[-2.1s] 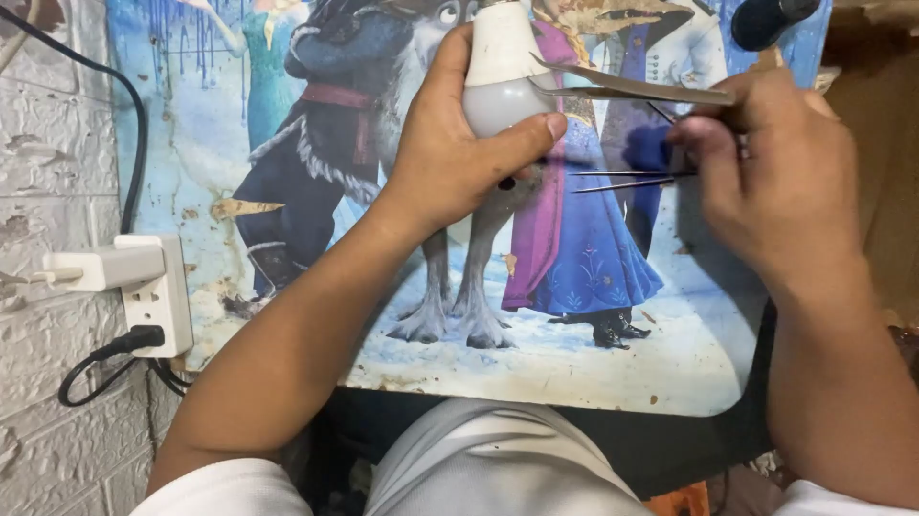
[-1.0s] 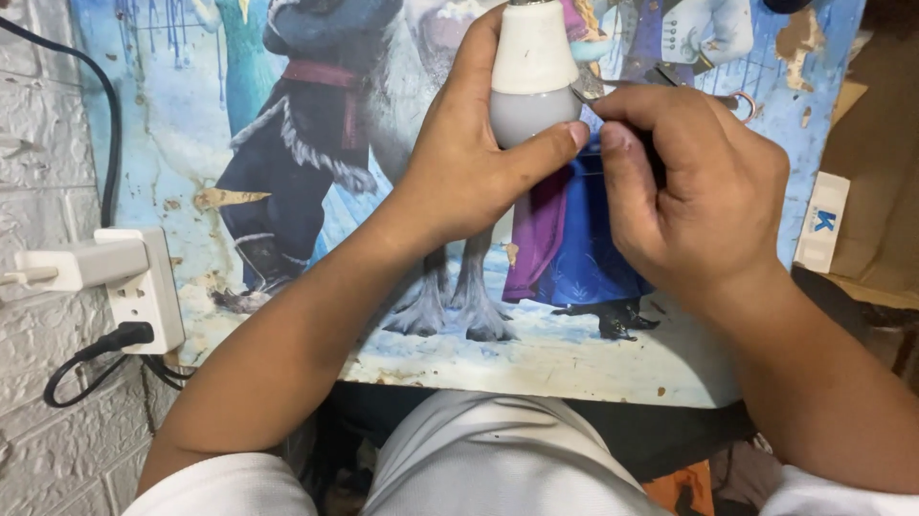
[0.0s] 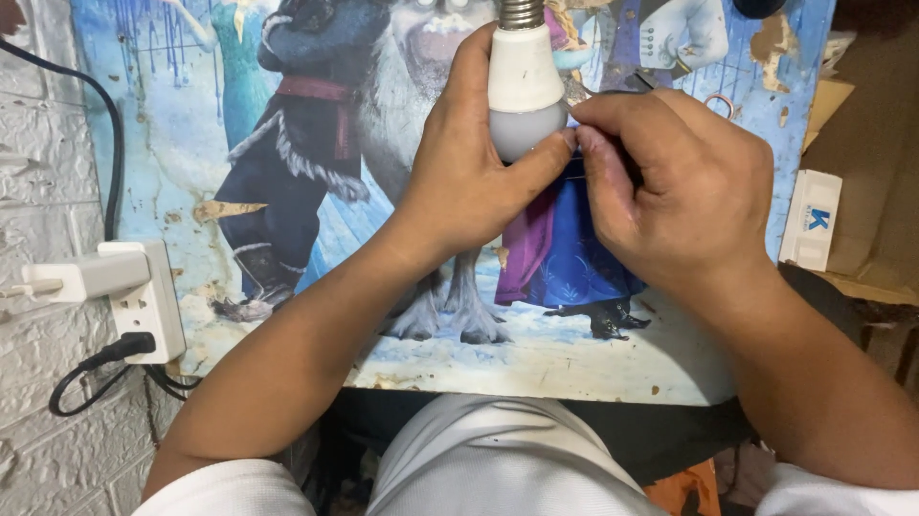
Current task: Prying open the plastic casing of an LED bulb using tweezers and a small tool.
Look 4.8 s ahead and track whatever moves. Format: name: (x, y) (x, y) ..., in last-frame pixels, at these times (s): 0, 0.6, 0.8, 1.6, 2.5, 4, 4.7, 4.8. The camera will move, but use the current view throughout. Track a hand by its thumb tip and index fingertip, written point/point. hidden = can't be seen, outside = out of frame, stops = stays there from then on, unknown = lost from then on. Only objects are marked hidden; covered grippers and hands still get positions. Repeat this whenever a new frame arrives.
curved metal tweezers: (586, 97) (584, 89) (583, 89) (627, 79) (583, 87) (619, 114) (608, 66) (603, 69)
left hand: (566, 135)/(518, 30) (563, 128)/(533, 52) (562, 128)/(535, 54) (558, 141)/(520, 26) (563, 145)/(535, 33) (557, 136)/(509, 1) (559, 111)/(549, 5) (571, 122)/(560, 31)
right hand: (591, 124)/(582, 115) (592, 115)/(578, 109) (585, 115)/(578, 107) (581, 112)/(580, 115) (587, 111)/(590, 109) (610, 120)/(599, 99) (614, 108)/(606, 97) (612, 107)/(608, 99)

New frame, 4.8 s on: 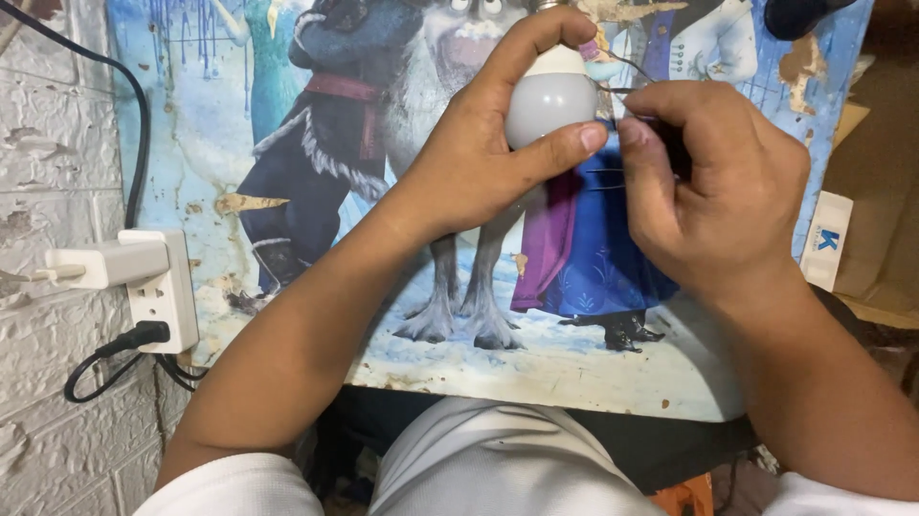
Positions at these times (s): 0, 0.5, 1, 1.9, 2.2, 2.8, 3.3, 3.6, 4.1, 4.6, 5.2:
white LED bulb: (553, 77) (554, 84) (565, 98) (567, 95) (572, 95) (571, 97) (561, 99) (570, 101) (568, 99) (561, 93) (557, 90)
curved metal tweezers: (635, 80) (627, 80) (626, 85) (607, 109) (609, 99) (604, 103) (599, 106) (608, 112) (619, 111) (617, 96) (630, 87)
left hand: (602, 132)/(597, 41) (597, 131)/(598, 46) (588, 147)/(606, 72) (583, 161)/(607, 98) (591, 166)/(609, 98) (590, 170)/(609, 103) (580, 162)/(601, 100) (597, 164)/(610, 94) (597, 156)/(608, 82) (594, 148)/(606, 71) (596, 141)/(601, 62)
right hand: (642, 118)/(638, 110) (621, 108)/(618, 105) (639, 121)/(620, 101) (648, 133)/(628, 121) (641, 149)/(643, 142) (646, 152)/(655, 143) (650, 126)/(641, 135) (640, 123)/(642, 126) (636, 104)/(643, 96) (645, 137)/(626, 111) (639, 120)/(624, 111)

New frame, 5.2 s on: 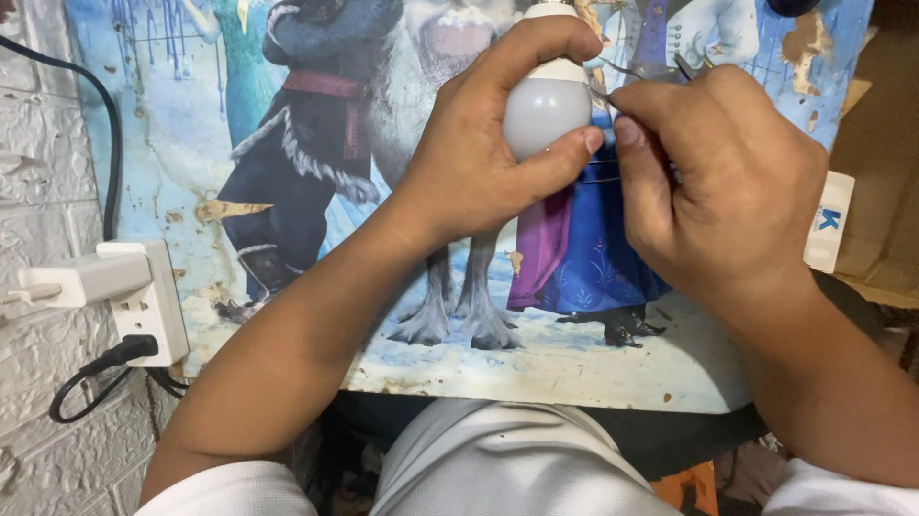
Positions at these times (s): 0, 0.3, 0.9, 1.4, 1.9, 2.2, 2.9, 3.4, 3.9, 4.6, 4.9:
curved metal tweezers: (626, 77) (622, 79) (682, 99) (670, 114) (602, 103) (620, 108) stops
left hand: (591, 135)/(594, 50) (592, 138)/(593, 55) (585, 155)/(589, 63) (580, 155)/(593, 64) (582, 145)/(586, 57) (585, 144)/(590, 59) (593, 137)/(600, 53) (583, 159)/(599, 60) (551, 147)/(577, 108) (539, 147)/(571, 97) (548, 150)/(576, 101)
right hand: (637, 111)/(620, 101) (627, 108)/(611, 98) (739, 115)/(720, 91) (605, 148)/(671, 98) (613, 130)/(620, 98) (621, 120)/(630, 95) (674, 62)/(692, 35) (712, 80)/(737, 12) (662, 129)/(665, 27) (605, 147)/(591, 139) (598, 159)/(585, 138)

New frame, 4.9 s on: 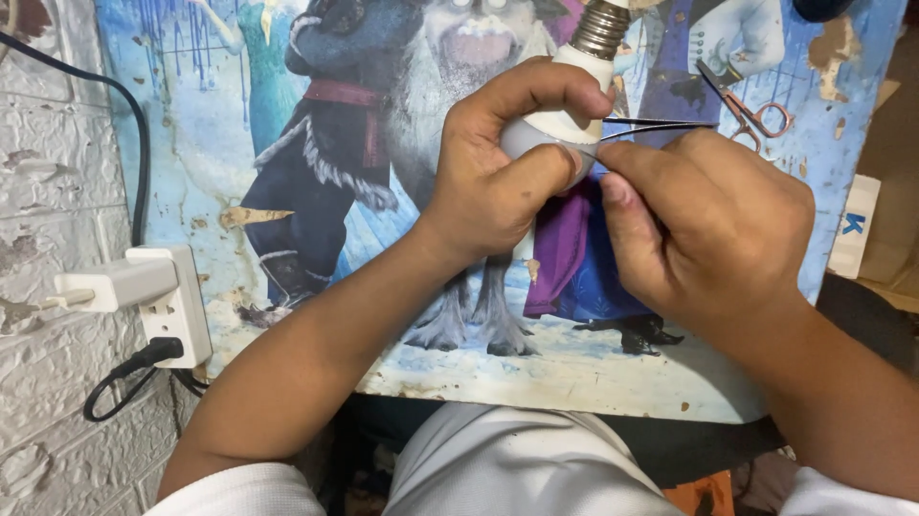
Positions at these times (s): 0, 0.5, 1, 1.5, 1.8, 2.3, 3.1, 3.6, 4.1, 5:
white LED bulb: (569, 110) (568, 111) (570, 113) (577, 113) (577, 116) (581, 114) (593, 107) (597, 115) (598, 111) (565, 122)
left hand: (568, 161)/(598, 114) (574, 158)/(602, 114) (576, 161)/(603, 118) (581, 160)/(621, 112) (583, 168)/(626, 121) (594, 168)/(629, 115) (614, 165)/(645, 104) (622, 178)/(647, 113) (624, 181)/(646, 113) (571, 122)/(557, 6)
right hand: (619, 171)/(605, 149) (618, 158)/(616, 155) (617, 156)/(616, 160) (619, 151)/(619, 161) (621, 156)/(633, 160) (625, 151)/(643, 155) (638, 137)/(662, 144) (647, 137)/(665, 142) (652, 140)/(665, 147) (613, 158)/(625, 156)

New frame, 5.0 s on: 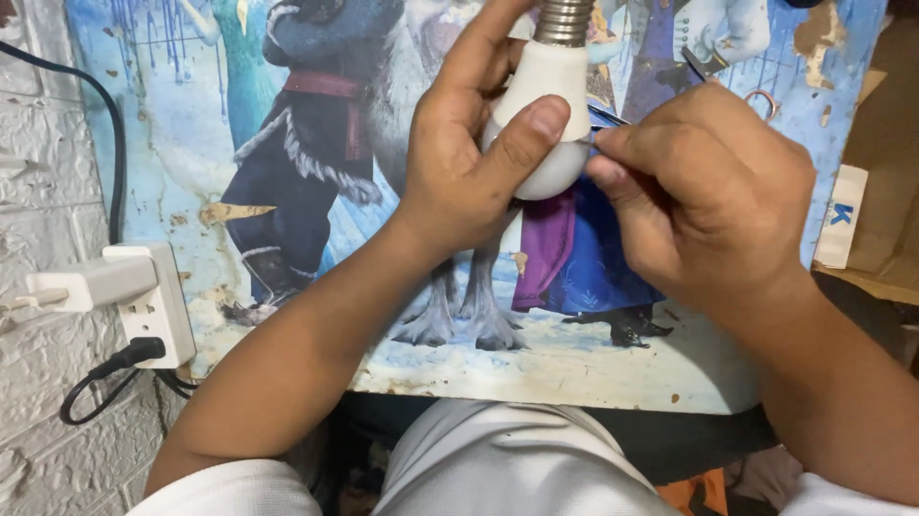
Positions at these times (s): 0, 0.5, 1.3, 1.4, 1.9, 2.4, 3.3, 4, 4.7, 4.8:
white LED bulb: (546, 109) (541, 103) (534, 114) (535, 114) (541, 123) (540, 128) (541, 135) (537, 118) (531, 113) (533, 110)
small thin metal pry tool: (589, 140) (584, 161) (572, 138) (572, 140) (570, 151) hidden hidden (578, 139) (582, 128) (582, 129)
left hand: (551, 108)/outside (549, 51)/(568, 29) (528, 54)/(577, 23) (533, 57)/(584, 27) (547, 70)/(600, 35) (544, 79)/(579, 85) (527, 78)/(587, 78) (512, 55)/(559, 89) (508, 44)/(566, 104) (508, 49)/(556, 79)
right hand: (595, 146)/(608, 143) (600, 165)/(616, 172) (582, 136)/(602, 145) (579, 137)/(599, 146) (583, 151)/(601, 156) (586, 151)/(609, 172) (582, 157)/(596, 168) (585, 149)/(605, 115) (647, 157)/(596, 139) (639, 160)/(596, 145)

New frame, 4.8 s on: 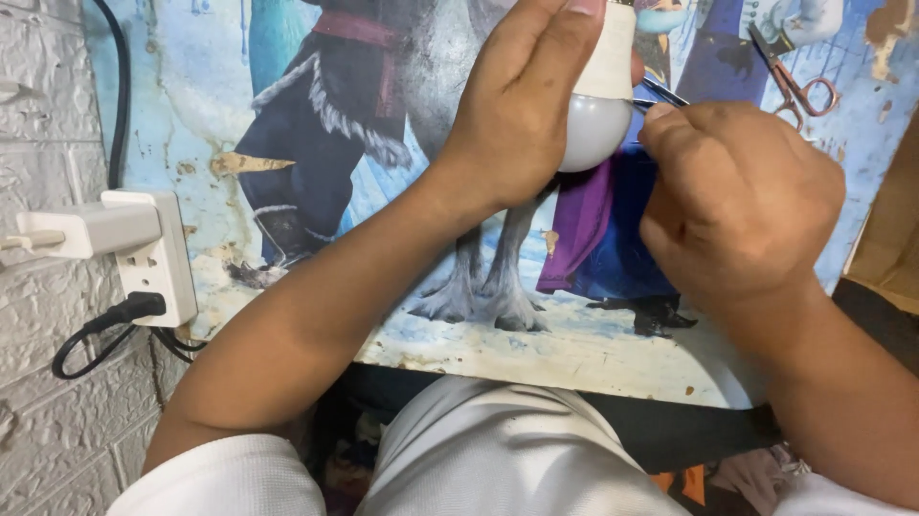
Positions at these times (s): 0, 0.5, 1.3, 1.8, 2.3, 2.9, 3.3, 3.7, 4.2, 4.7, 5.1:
white LED bulb: (600, 77) (607, 82) (620, 91) (603, 75) (610, 85) (612, 75) (598, 68) (601, 59) (598, 64) (600, 66) (595, 73)
small thin metal pry tool: (640, 105) (641, 104) (643, 102) (636, 98) (637, 99) (637, 101) (629, 88) (631, 76) (623, 82) (628, 83) (624, 93)
left hand: (588, 3)/(628, 45) (597, 7)/(626, 57) (629, 5)/(642, 81) (596, 2)/(621, 41) (613, 15)/(643, 40) (604, 2)/(634, 33) outside/(618, 22) outside/(613, 2) outside/(612, 9) outside/(622, 23) outside/(624, 55)
right hand: (697, 143)/(655, 123) (676, 115)/(659, 122) (712, 126)/(664, 123) (670, 103)/(651, 109) (667, 111)/(657, 130) (677, 112)/(655, 125) (653, 119)/(647, 100) (658, 122)/(644, 88) (643, 92)/(656, 102) (650, 95)/(664, 107) (645, 103)/(654, 109)

